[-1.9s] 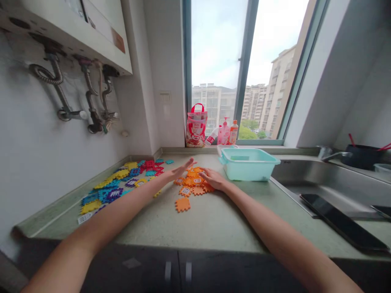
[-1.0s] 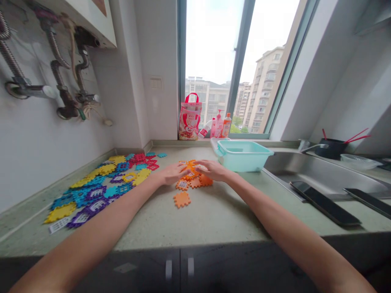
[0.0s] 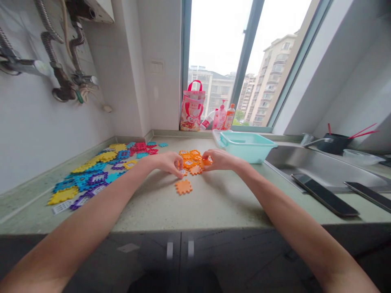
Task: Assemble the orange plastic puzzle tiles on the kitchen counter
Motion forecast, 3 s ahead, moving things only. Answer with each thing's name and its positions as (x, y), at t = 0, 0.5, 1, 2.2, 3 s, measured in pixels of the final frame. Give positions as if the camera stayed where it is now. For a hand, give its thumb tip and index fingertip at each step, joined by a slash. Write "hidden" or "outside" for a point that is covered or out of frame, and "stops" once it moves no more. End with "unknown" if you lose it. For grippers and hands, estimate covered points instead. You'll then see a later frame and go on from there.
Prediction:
stack of orange puzzle tiles: (203, 163) (198, 168) (197, 170) (207, 156) (205, 160)
bunch of orange puzzle tiles: (183, 167) (178, 169) (173, 157) (188, 183) (185, 163)
left hand: (183, 179)/(180, 172) (175, 180)/(175, 172) (172, 160)/(172, 154) (187, 198)/(186, 183) (190, 170)/(189, 160)
right hand: (203, 170)/(202, 162) (197, 175)/(193, 170) (196, 179)/(191, 170) (207, 158)/(206, 153) (203, 165)/(203, 159)

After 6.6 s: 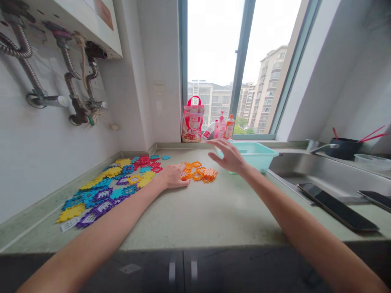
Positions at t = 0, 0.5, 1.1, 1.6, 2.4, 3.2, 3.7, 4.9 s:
stack of orange puzzle tiles: (208, 175) (204, 175) (205, 177) (205, 177) (208, 173) (220, 151) (255, 138) (248, 168)
bunch of orange puzzle tiles: (187, 173) (189, 174) (191, 178) (194, 178) (194, 176) (195, 176) stops
left hand: (190, 181)/(185, 175) (193, 182)/(194, 170) (196, 188)/(194, 176) (199, 188)/(199, 174) (199, 184)/(195, 173) stops
right hand: (207, 164)/(205, 152) (198, 182)/(198, 173) (201, 186)/(199, 171) (202, 185)/(198, 170) (206, 180)/(202, 168) (218, 156)/(217, 144) (249, 138)/(257, 131) (240, 148)/(241, 149)

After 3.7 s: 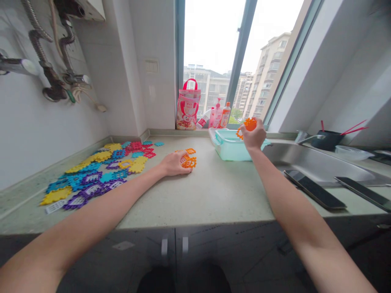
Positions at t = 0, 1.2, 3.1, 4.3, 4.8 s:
stack of orange puzzle tiles: (249, 125) (240, 154) stops
bunch of orange puzzle tiles: (189, 162) (189, 162) (187, 162) (171, 152) (163, 150)
orange puzzle tile: (191, 151) (191, 151) (191, 151) (180, 152) (179, 144)
left hand: (191, 169)/(189, 159) (192, 169)/(189, 159) (190, 169)/(187, 160) (176, 143)/(171, 149) (163, 134)/(166, 144)
right hand: (243, 125)/(251, 119) (233, 135)/(235, 136) (277, 171)/(285, 163) (181, 154)/(179, 152) (178, 148)/(177, 141)

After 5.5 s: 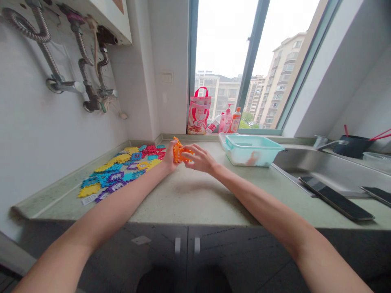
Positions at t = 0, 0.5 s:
bunch of orange puzzle tiles: (177, 151) (183, 157)
orange puzzle tile: (186, 154) (255, 131)
left hand: (177, 140)/(180, 148) (188, 149)/(186, 155)
right hand: (186, 161)/(180, 158) (252, 135)/(255, 131)

